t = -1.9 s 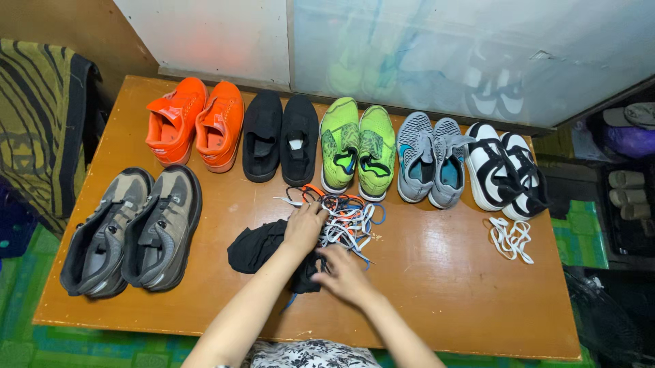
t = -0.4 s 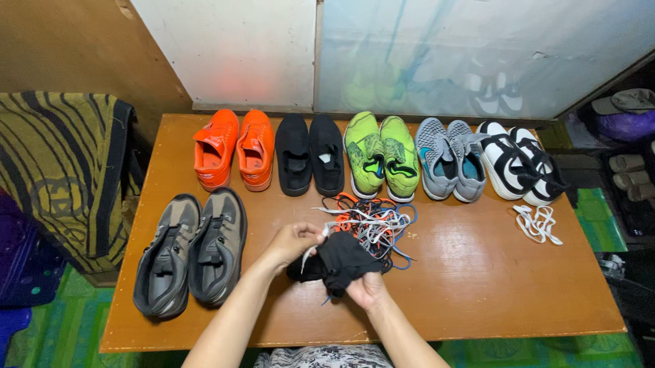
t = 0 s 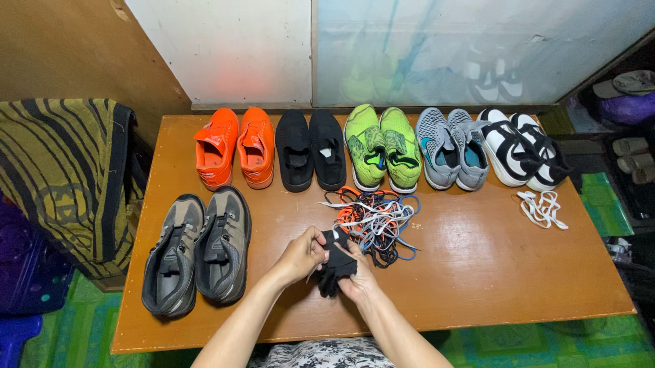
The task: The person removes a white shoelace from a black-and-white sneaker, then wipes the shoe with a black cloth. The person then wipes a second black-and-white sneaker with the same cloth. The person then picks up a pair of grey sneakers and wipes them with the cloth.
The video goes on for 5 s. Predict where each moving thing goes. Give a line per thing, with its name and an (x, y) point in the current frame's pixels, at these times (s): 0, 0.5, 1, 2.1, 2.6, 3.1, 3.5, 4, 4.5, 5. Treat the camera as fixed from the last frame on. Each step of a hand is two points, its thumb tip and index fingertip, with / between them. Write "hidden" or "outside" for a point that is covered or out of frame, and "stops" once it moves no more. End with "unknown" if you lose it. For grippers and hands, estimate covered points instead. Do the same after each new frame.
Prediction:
black cloth: (336, 263) (344, 252) (345, 255) (342, 252) (340, 253) (334, 251) (341, 252) (336, 254) stops
white shoelace: (336, 237) (315, 245) (289, 238) (281, 228) (305, 237) (264, 243) (277, 242) (276, 252) (259, 249) (273, 240)
left hand: (327, 255)/(322, 245) (255, 272)/(250, 268) (342, 248)/(338, 238) (335, 244)/(331, 238) (278, 253)/(273, 259) (325, 237)/(322, 219) (332, 253)/(321, 261) (251, 264)/(243, 280) (170, 259)/(176, 283) (329, 215)/(330, 209)
right hand: (337, 242)/(337, 235) (384, 217)/(381, 212) (351, 231)/(360, 224) (341, 230)/(352, 221) (380, 212)/(379, 209) (346, 221)/(354, 212) (359, 221)/(357, 215) (372, 209)/(366, 206) (377, 209)/(372, 206) (355, 215)/(365, 201)

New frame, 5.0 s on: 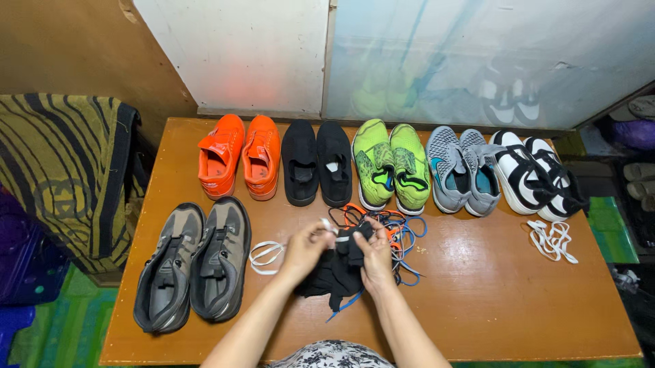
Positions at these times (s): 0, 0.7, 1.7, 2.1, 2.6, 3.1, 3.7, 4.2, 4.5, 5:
black cloth: (334, 271) (332, 271) (336, 267) (329, 268) (336, 273) (330, 263) (330, 263) (337, 268) (319, 268) (305, 259)
white shoelace: (270, 256) (269, 257) (266, 233) (317, 249) (321, 265) (378, 263) (593, 219) (548, 230) stops
grey shoelace: hidden hidden hidden hidden hidden hidden (386, 244) (386, 244) (386, 244) (361, 247)
left hand: (329, 234)/(331, 227) (334, 256)/(324, 257) (277, 244)/(280, 238) (322, 256)/(325, 252) (324, 267)/(326, 259) (374, 275)/(375, 262) (350, 281)/(348, 249) (343, 273)/(338, 260) (298, 254)/(302, 254) (275, 238)/(288, 237)
right hand: (356, 235)/(366, 220) (350, 237)/(355, 229) (372, 243)/(369, 235) (339, 249)/(339, 238) (345, 247)/(343, 242) (365, 266)/(362, 255) (584, 219)/(602, 220) (443, 234)/(442, 229) (404, 250)/(404, 243) (361, 264)/(363, 256)

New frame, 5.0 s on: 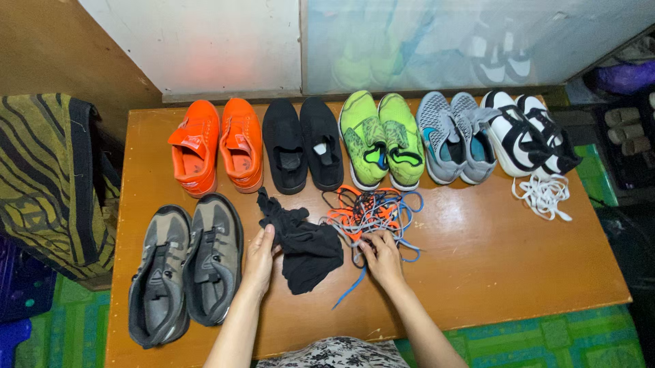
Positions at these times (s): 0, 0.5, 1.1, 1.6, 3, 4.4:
black cloth: (304, 245) (309, 253) (312, 243) (319, 247) (311, 261) (357, 247)
grey knit sneaker with teal logo: (440, 137) (440, 137) (440, 137) (460, 154) (275, 250) (316, 243)
grey shoelace: (360, 227) (350, 227) (360, 224) (360, 224) (348, 229) (408, 213)
left hand: (270, 229)/(284, 224) (300, 247)/(302, 255) (312, 254)/(301, 244) (310, 252)/(300, 240) (298, 264)/(287, 248) (355, 261)/(354, 242)
right hand: (361, 244)/(363, 236) (339, 257)/(342, 249) (435, 179)/(446, 152) (449, 214)/(460, 206) (373, 226)/(374, 219) (379, 241)/(375, 217)

